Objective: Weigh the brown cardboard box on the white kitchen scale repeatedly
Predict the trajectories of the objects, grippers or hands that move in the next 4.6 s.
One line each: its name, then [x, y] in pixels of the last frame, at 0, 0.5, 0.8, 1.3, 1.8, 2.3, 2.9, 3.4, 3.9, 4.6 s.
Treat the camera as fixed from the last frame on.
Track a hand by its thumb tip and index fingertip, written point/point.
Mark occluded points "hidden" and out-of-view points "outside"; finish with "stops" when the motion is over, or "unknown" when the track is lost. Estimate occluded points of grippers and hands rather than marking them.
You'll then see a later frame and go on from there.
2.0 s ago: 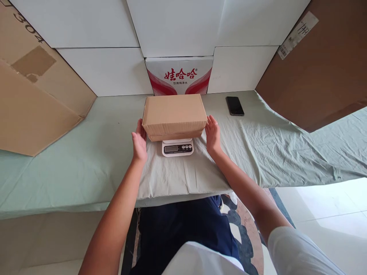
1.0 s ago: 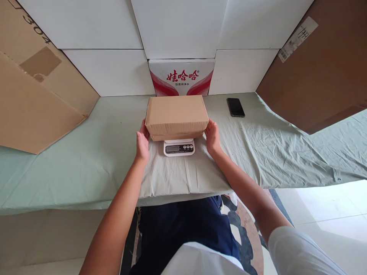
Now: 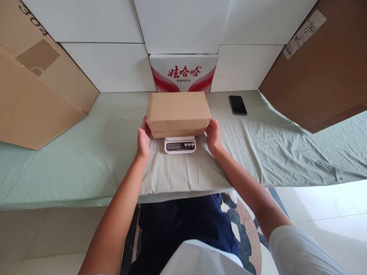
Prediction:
brown cardboard box: [178, 115] [178, 115] [178, 115] [178, 115] [178, 115] [178, 114] [178, 114] [178, 114] [178, 114] [179, 88]
left hand: [136, 130]/[149, 116] [139, 130]/[153, 117] [137, 130]/[151, 116] [136, 129]/[148, 115] [138, 128]/[151, 115] [139, 127]/[153, 117] [140, 128]/[155, 123] [141, 129]/[156, 122] [141, 129]/[153, 118] [145, 92]/[157, 89]
right hand: [215, 118]/[204, 117] [215, 118]/[204, 117] [215, 119]/[204, 117] [214, 118]/[203, 117] [213, 119]/[203, 116] [213, 119]/[204, 117] [212, 119]/[204, 118] [211, 118]/[202, 118] [211, 123]/[202, 114] [200, 94]/[201, 85]

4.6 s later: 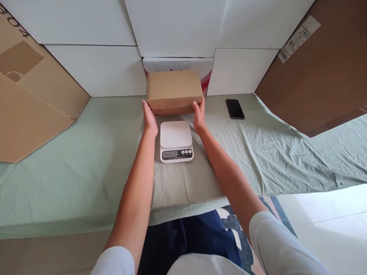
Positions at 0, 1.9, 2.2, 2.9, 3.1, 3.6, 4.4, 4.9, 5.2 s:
brown cardboard box: [174, 92] [173, 101] [173, 101] [174, 98] [170, 116] [173, 120] stops
left hand: [138, 97]/[151, 92] [142, 104]/[153, 100] [145, 103]/[153, 100] [136, 120]/[148, 104] [132, 143]/[143, 123] [136, 145]/[146, 127] [135, 144]/[147, 126] [123, 140]/[132, 122] [122, 138]/[131, 120]
right hand: [196, 99]/[197, 88] [194, 103]/[192, 97] [193, 103]/[190, 98] [202, 112]/[200, 95] [197, 131]/[197, 111] [197, 136]/[200, 117] [198, 135]/[203, 115] [212, 129]/[212, 113] [212, 126]/[210, 116]

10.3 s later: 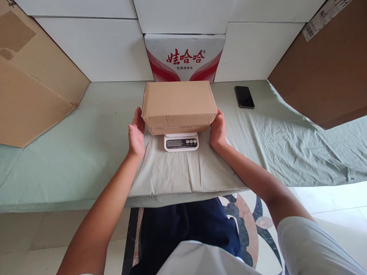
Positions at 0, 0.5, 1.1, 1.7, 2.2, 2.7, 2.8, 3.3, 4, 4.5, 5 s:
brown cardboard box: [179, 107] [179, 107] [179, 107] [179, 107] [179, 107] [179, 107] [179, 107] [179, 107] [179, 108] [177, 75] [180, 88]
left hand: [128, 126]/[140, 108] [130, 126]/[140, 108] [130, 125]/[140, 109] [132, 126]/[141, 108] [134, 126]/[143, 108] [135, 126]/[144, 109] [135, 127]/[144, 109] [134, 130]/[146, 111] [141, 131]/[153, 113] [139, 84]/[154, 79] [146, 88]/[158, 86]
right hand: [219, 114]/[214, 109] [219, 114]/[213, 109] [219, 114]/[212, 110] [218, 114]/[212, 110] [218, 114]/[212, 110] [218, 114]/[212, 110] [219, 114]/[213, 109] [219, 118]/[213, 104] [214, 118]/[205, 106] [208, 84]/[201, 73] [204, 90]/[199, 83]

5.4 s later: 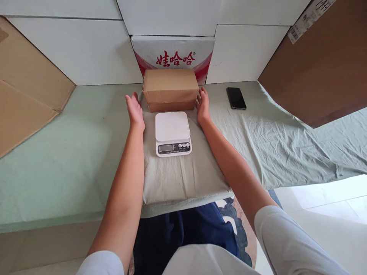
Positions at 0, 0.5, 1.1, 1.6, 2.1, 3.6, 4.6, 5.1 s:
brown cardboard box: [171, 90] [171, 90] [171, 90] [172, 90] [169, 89] [172, 110] stops
left hand: [117, 96]/[139, 89] [115, 97]/[135, 90] [124, 95]/[137, 90] [135, 95]/[146, 91] [136, 94]/[148, 92] [128, 131]/[145, 122] [114, 127]/[128, 113] [113, 126]/[128, 113]

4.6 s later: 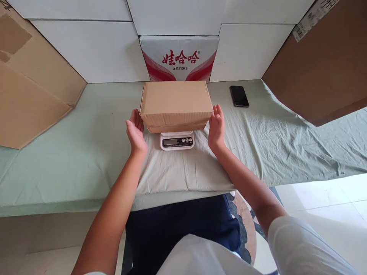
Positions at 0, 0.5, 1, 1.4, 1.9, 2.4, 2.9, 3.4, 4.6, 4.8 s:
brown cardboard box: [176, 107] [176, 107] [176, 107] [176, 107] [176, 107] [177, 107] [176, 106] [172, 82] [174, 89] [174, 89]
left hand: [123, 121]/[135, 109] [122, 120]/[135, 108] [128, 120]/[140, 108] [130, 120]/[142, 109] [131, 120]/[143, 110] [132, 122]/[148, 112] [135, 124]/[151, 111] [129, 97]/[148, 94] [137, 92]/[149, 88] [130, 93]/[141, 87]

